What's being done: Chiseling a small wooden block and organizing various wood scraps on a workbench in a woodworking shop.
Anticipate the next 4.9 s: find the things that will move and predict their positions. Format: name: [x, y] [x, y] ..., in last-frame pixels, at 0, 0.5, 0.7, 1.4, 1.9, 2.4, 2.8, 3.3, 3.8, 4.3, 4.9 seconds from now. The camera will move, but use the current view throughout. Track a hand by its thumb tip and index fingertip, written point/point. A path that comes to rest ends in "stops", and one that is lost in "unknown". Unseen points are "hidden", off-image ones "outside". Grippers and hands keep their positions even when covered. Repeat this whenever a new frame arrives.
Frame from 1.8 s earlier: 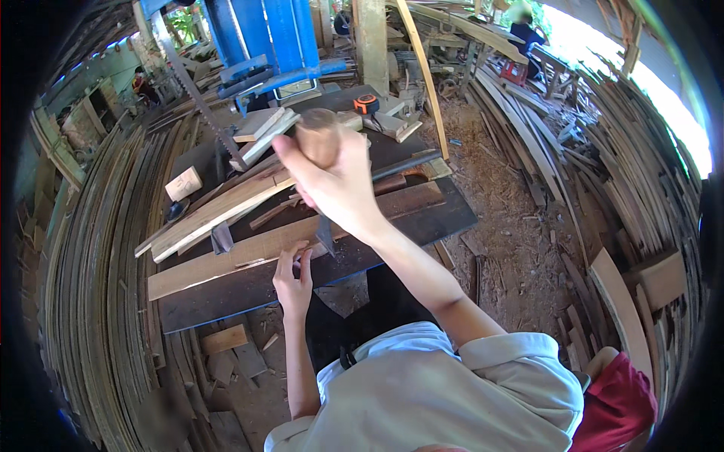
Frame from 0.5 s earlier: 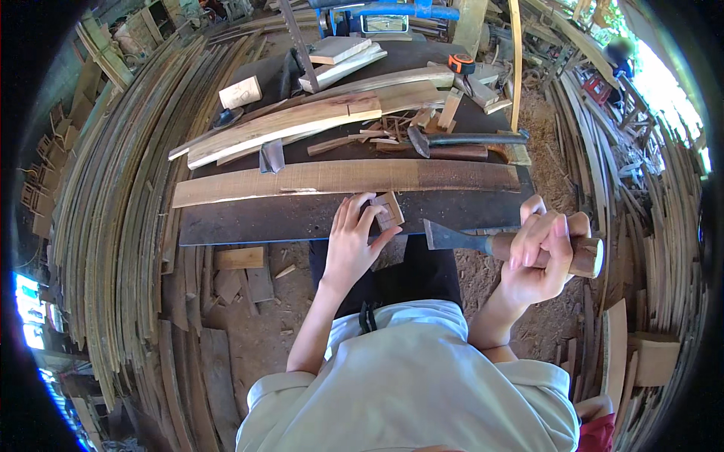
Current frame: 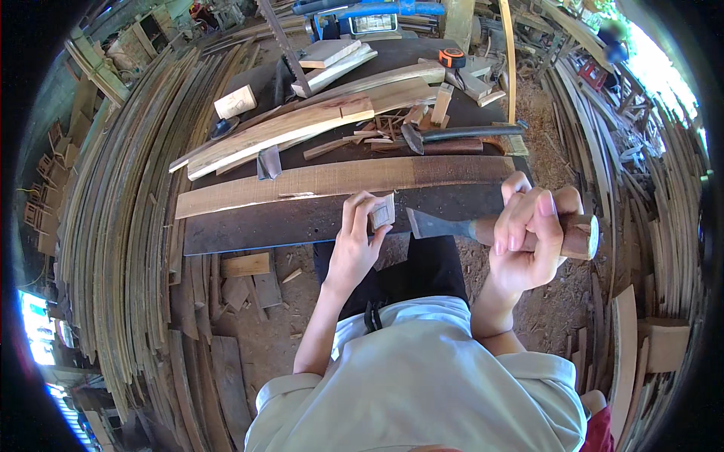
wide chisel with wooden handle: [489, 232] [444, 185] [428, 176] [427, 139] [413, 141] [415, 140] [415, 144] [413, 134] [470, 115] [498, 254] [502, 275]
small marked wooden block: [382, 211] [377, 206] [379, 207] [386, 201] [379, 200] [387, 203] [385, 199] [390, 197] [386, 201] [410, 238] [433, 258]
left hand: [389, 227]/[379, 199] [374, 210]/[370, 199] [375, 210]/[371, 200] [379, 205]/[378, 194] [377, 204]/[378, 192] [379, 204]/[379, 191] [377, 203]/[378, 191] [378, 201]/[383, 186] [378, 206]/[377, 191] [389, 243]/[377, 220] [393, 278]/[387, 249]
right hand: [545, 193]/[546, 221] [466, 115]/[478, 148] [436, 94]/[450, 128] [386, 34]/[405, 59] [373, 44]/[391, 73] [386, 56]/[397, 82] [395, 56]/[406, 74] [384, 45]/[391, 67] [511, 19]/[515, 39] [447, 250]/[450, 221] [444, 265]/[454, 254]

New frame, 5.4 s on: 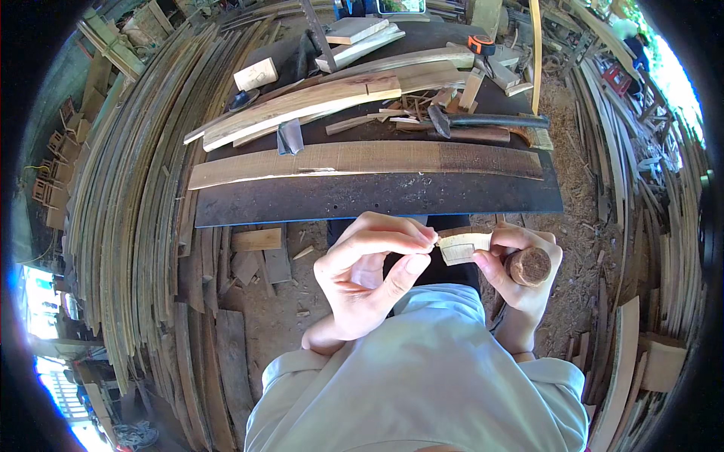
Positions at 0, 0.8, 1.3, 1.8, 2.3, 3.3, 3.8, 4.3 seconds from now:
wide chisel with wooden handle: [527, 267] [487, 211] [561, 222] [485, 157] [483, 146] [470, 133] [492, 127] [481, 128]
small marked wooden block: [463, 245] [438, 201] [415, 188] stops
left hand: [425, 264]/[421, 245] [414, 187]/[411, 158] [402, 195]/[403, 184] [408, 196]/[407, 184] [411, 195]/[412, 179] stops
right hand: [471, 255]/[482, 242] [450, 213]/[454, 210] [616, 187]/[594, 216] [483, 64]/[506, 119] [472, 43]/[493, 90] [448, 34]/[469, 64] [461, 22]/[477, 55] [465, 30]/[469, 63]

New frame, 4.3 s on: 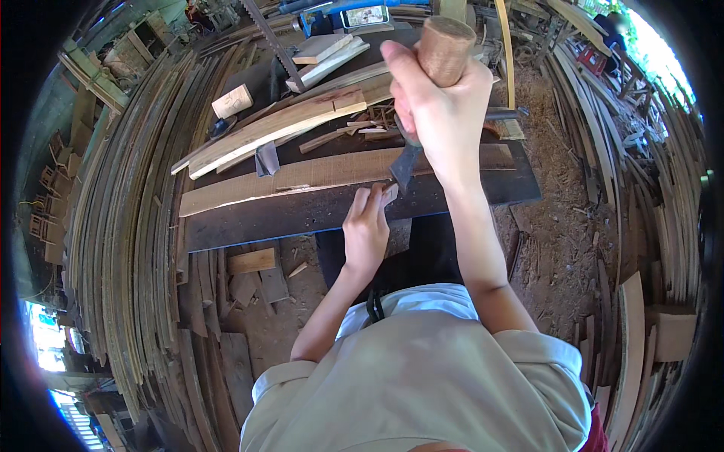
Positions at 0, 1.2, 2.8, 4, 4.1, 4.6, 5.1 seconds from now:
wide chisel with wooden handle: [417, 129] [412, 134] [405, 127] [413, 125] [402, 130] [388, 133] [396, 130]
right hand: [388, 42]/[398, 71] [370, 60]/[384, 89] [358, 48]/[378, 76] [361, 33]/[383, 60] [346, 58]/[368, 71] [338, 72]/[349, 83] [352, 68]/[371, 79]

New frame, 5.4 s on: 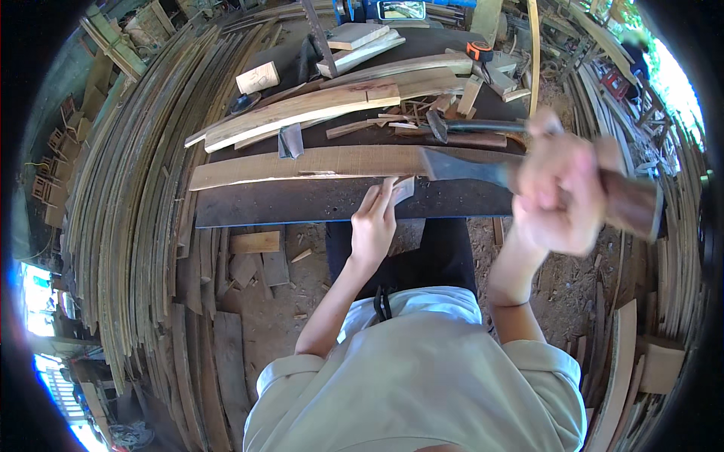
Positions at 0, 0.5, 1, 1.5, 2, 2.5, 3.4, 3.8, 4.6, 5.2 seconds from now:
wide chisel with wooden handle: [526, 181] [466, 187] [464, 161] [473, 162] [472, 167] [484, 167] [523, 180] [503, 184] [506, 177] [504, 176]
small marked wooden block: [402, 190] [346, 172] [327, 147] [364, 117] [372, 119] stops
long flat brown plank: [364, 162] [364, 162] [364, 162] [364, 162] [364, 162] [372, 161] [369, 180] stops
rectangular wooden block with nail: [257, 78] [257, 78] [257, 78] [257, 78] [257, 78] [257, 78] [257, 78] [257, 78] [266, 71] [289, 117]
left hand: [396, 196]/[399, 178] [350, 184]/[353, 168] [327, 158]/[331, 141] [362, 126]/[371, 114] [383, 148]/[375, 124] [354, 187]/[346, 148] [354, 208]/[345, 165] [360, 194]/[357, 147] [258, 79]/[255, 70] [278, 133]/[287, 112]
right hand: [587, 161]/[570, 171] [428, 186]/[451, 188] [430, 179]/[436, 162] [439, 188]/[430, 157] [436, 188]/[430, 163] [451, 186]/[456, 176] [495, 183]/[501, 174] [480, 195]/[476, 181] [477, 184]/[478, 172] [477, 182]/[478, 169]

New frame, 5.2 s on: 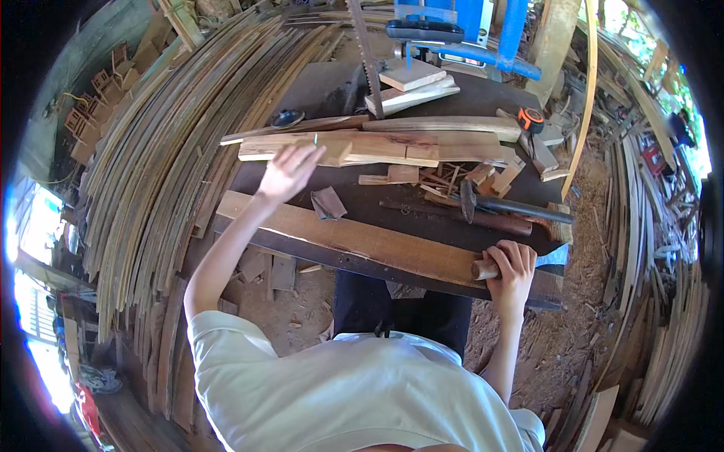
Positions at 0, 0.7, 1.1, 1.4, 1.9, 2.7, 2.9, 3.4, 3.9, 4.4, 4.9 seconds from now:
rectangular wooden block with nail: [322, 151] [335, 189] stops
round black sanding disc: [286, 119] [286, 119] [286, 118] [296, 116] [384, 197] [391, 212] stops
thick pale two-tone plank: [353, 147] [353, 147] [353, 147] [353, 147] [353, 147] [320, 147] [263, 148] [233, 108] [307, 86] [295, 88] [310, 83]
left hand: [309, 163]/[321, 146] [329, 206]/[343, 187] [291, 109]/[282, 98] [300, 113]/[291, 113] [383, 203]/[379, 181] [294, 165]/[294, 130] [239, 168]/[240, 132] [240, 118]/[224, 103] [307, 93]/[295, 86] [304, 87]/[294, 75] [296, 137]/[295, 122]

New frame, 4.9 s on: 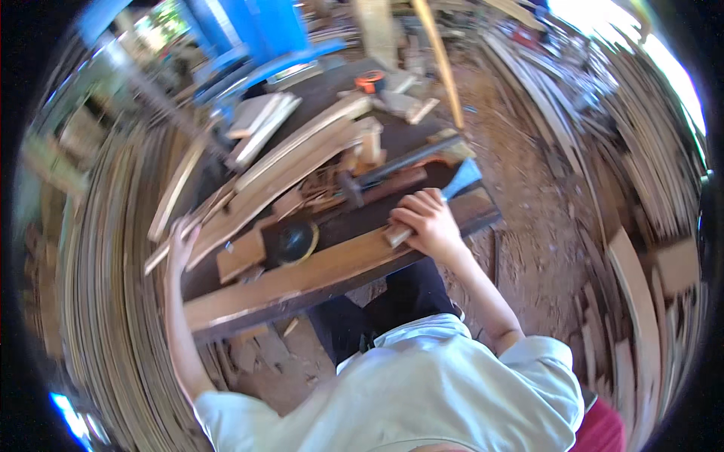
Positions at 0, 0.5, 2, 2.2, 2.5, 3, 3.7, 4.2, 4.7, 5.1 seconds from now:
thin narrow wood strip: [192, 224] [189, 227] [181, 177] stops
wavy-edged light brown board: [271, 185] [271, 185] [271, 185] [271, 185] [271, 185] [277, 180] [265, 176] [198, 210] [96, 283] [132, 285]
left hand: [198, 230]/[190, 218] [190, 223]/[190, 215] [182, 176]/[180, 169] [183, 171]/[174, 163] [214, 184]/[210, 181] [283, 194]/[268, 172] [251, 198]/[249, 181] [158, 266]/[152, 239] [105, 353]/[83, 343] [138, 318]/[110, 305]

